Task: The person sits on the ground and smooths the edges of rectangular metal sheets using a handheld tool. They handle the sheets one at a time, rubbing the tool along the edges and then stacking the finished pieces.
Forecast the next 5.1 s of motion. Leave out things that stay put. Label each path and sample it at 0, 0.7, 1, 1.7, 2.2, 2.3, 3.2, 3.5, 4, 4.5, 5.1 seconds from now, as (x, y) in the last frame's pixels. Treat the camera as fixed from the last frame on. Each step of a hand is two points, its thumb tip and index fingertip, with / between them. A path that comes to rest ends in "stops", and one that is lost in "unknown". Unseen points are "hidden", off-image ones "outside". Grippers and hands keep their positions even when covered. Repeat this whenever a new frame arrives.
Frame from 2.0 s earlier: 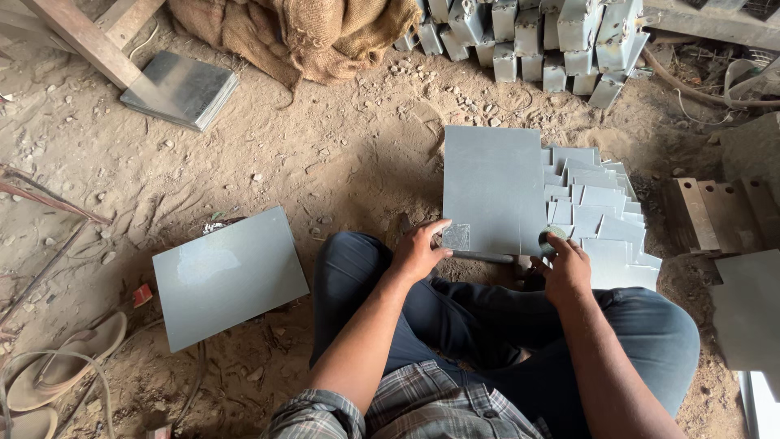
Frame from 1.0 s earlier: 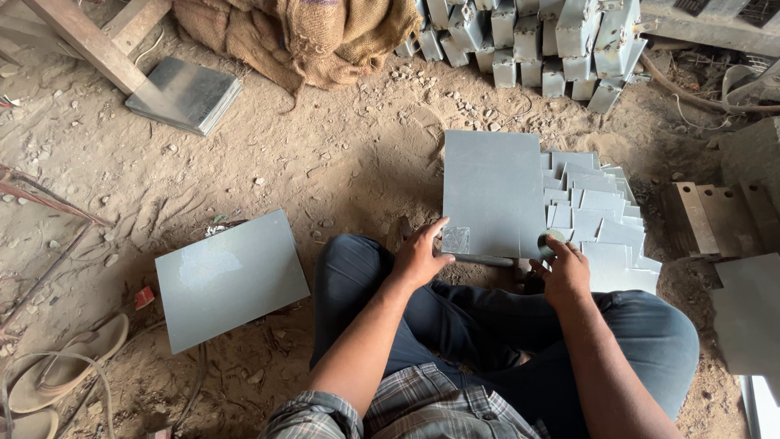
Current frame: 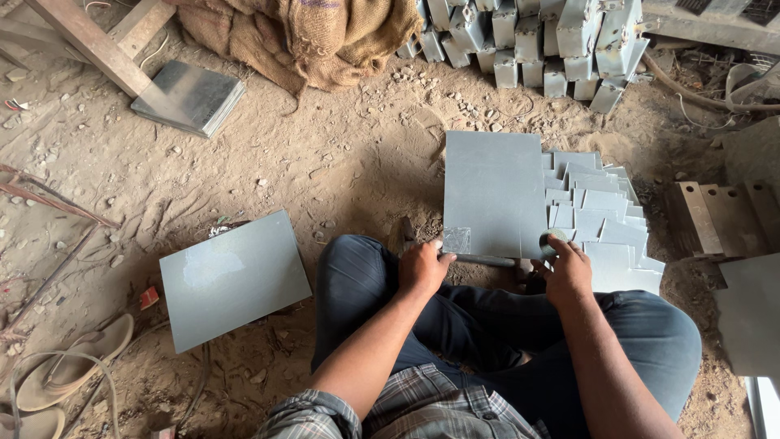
round green abrasive disc: (553, 244) (554, 244) (553, 244) (554, 243) (552, 244) (550, 244) (474, 248) (470, 226) (468, 229) (469, 227) (470, 248)
left hand: (456, 255)/(442, 244) (454, 254)/(443, 245) (454, 255)/(441, 249) (450, 253)/(440, 255) (444, 229)/(449, 233) (453, 231)/(457, 238) (456, 231)/(462, 235) (451, 234)/(460, 236) (452, 235)/(462, 240) (453, 234)/(462, 239) (454, 234)/(460, 248)
right hand: (554, 239)/(551, 235) (555, 239)/(551, 236) (554, 239)/(549, 235) (554, 238)/(550, 235) (553, 240)/(548, 237) (551, 241)/(547, 238) (466, 244)/(476, 250) (464, 222)/(475, 229) (462, 224)/(474, 231) (463, 222)/(475, 230) (466, 243)/(477, 252)

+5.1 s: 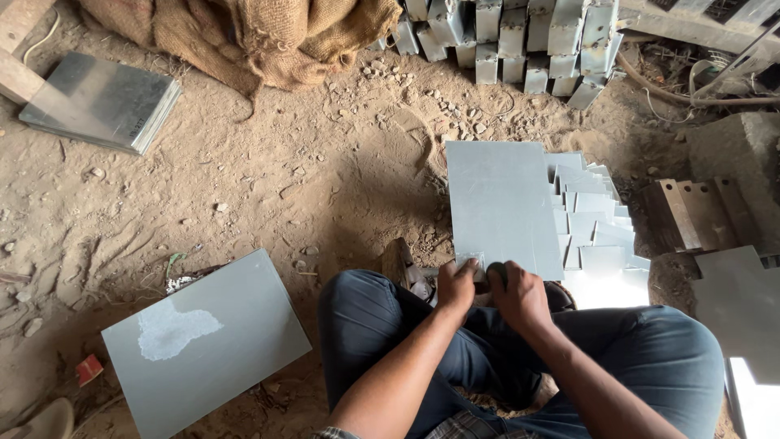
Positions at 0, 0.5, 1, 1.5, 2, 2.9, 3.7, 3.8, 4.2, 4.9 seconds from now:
round green abrasive disc: (496, 274) (495, 278) (494, 302) (501, 256) (496, 253) (501, 278) (498, 246) (500, 255) (509, 260) (478, 240)
right hand: (492, 270)/(503, 278) (490, 276)/(501, 282) (489, 306)/(500, 309) (492, 255)/(500, 241) (490, 249)/(492, 238) (489, 278)/(502, 271) (490, 242)/(499, 238) (490, 252)/(499, 246) (507, 255)/(512, 242) (473, 243)/(470, 237)

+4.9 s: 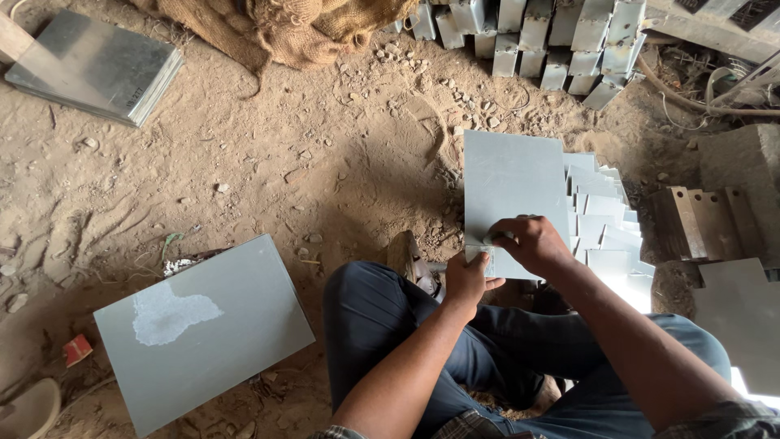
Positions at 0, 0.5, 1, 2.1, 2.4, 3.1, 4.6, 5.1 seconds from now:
large grey metal sheet: (516, 205) (513, 205) (514, 205) (514, 206) (515, 206) (510, 204) (528, 206) (567, 205)
small square metal template: (480, 257) (478, 259) (478, 258) (469, 256) (477, 256) (467, 255) (467, 247) (484, 271)
round green abrasive disc: (497, 237) (493, 239) (499, 241) (468, 238) (501, 240) (466, 237) (535, 280) (584, 268)
left hand: (484, 253)/(490, 256) (483, 252)/(489, 256) (483, 253)/(490, 257) (481, 253)/(489, 257) (482, 253)/(489, 254) (477, 252)/(486, 256) (477, 251)/(473, 246) (494, 252)/(486, 257)
right hand: (492, 239)/(489, 233) (487, 240)/(485, 235) (489, 241)/(488, 237) (465, 241)/(464, 235) (492, 244)/(491, 238) (460, 241)/(460, 234) (539, 290)/(534, 277) (581, 264)/(573, 267)

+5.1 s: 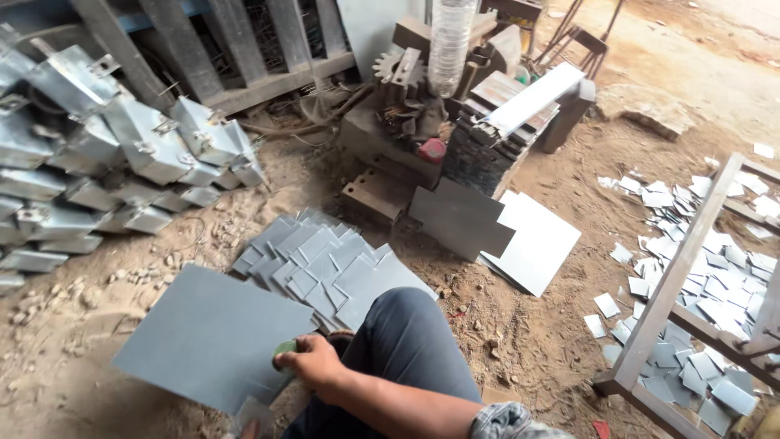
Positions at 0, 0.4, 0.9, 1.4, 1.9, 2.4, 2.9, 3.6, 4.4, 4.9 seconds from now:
large grey metal sheet: (217, 335) (214, 334) (219, 352) (218, 357) (212, 372) (214, 367) (214, 368) (209, 382) stops
small square metal template: (252, 417) (169, 433) (138, 369) outside outside outside outside stops
round green abrasive disc: (286, 354) (286, 338) (292, 345) (298, 330) (289, 336) (298, 342) stops
left hand: (244, 395)/(244, 403) (233, 367)/(230, 370) (141, 373)/(115, 376) outside outside outside outside outside outside outside
right hand: (277, 358)/(280, 361) (277, 339)/(280, 339) (286, 345)/(286, 344) (292, 328)/(290, 325) (288, 337)/(283, 322) (295, 340)/(294, 336) stops

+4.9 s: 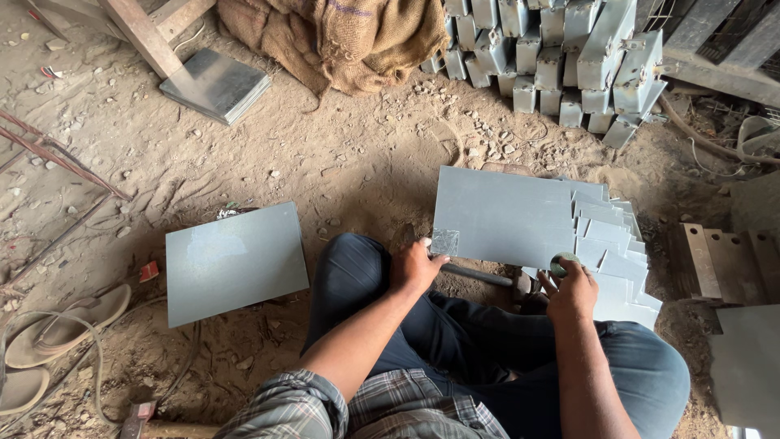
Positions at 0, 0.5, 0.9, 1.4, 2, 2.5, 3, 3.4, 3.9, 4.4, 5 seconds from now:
large grey metal sheet: (505, 218) (503, 218) (501, 216) (502, 217) (502, 216) (503, 216) (503, 216) (502, 216) (502, 215) (503, 214) (492, 207)
round green abrasive disc: (564, 265) (556, 266) (559, 265) (559, 264) (561, 265) (564, 265) (564, 265) (564, 265) (565, 264) (566, 265) (497, 263)
left hand: (448, 258)/(431, 244) (444, 253)/(429, 240) (442, 252)/(427, 240) (441, 251)/(427, 240) (441, 250)/(426, 239) (438, 250)/(426, 241) (437, 249)/(427, 243) (437, 249)/(427, 243) (421, 247)/(420, 234) (445, 220)/(443, 228) (443, 219)/(448, 224)
right hand: (565, 262)/(564, 260) (558, 264)/(556, 261) (560, 263)/(558, 259) (561, 263)/(558, 259) (563, 263)/(561, 258) (567, 263)/(567, 259) (566, 263)/(566, 260) (567, 264)/(566, 260) (568, 262)/(567, 259) (570, 266)/(568, 261) (487, 261)/(494, 258)

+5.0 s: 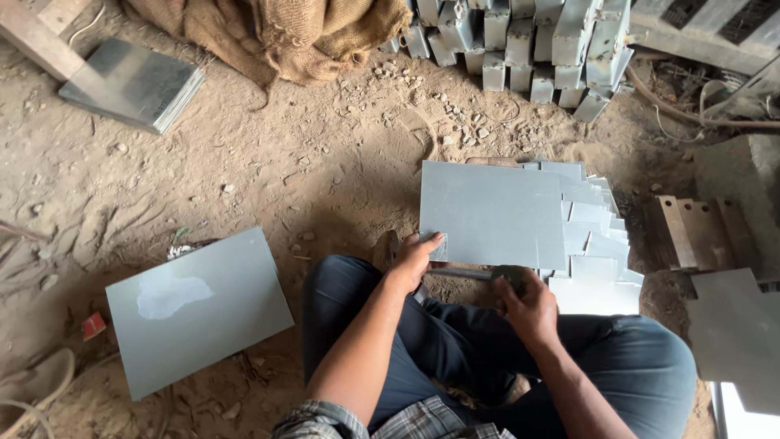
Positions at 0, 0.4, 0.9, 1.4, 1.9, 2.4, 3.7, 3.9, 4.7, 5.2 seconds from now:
round green abrasive disc: (508, 280) (469, 257) (459, 256) (457, 257) (455, 258) (453, 258) (455, 233) (455, 256) (452, 226) (473, 290)
right hand: (499, 281)/(503, 274) (464, 264)/(480, 244) (450, 266)/(461, 242) (452, 265)/(456, 241) (449, 266)/(455, 241) (447, 265)/(454, 240) (449, 244)/(456, 219) (448, 265)/(455, 239) (446, 237)/(453, 213) (465, 299)/(477, 272)

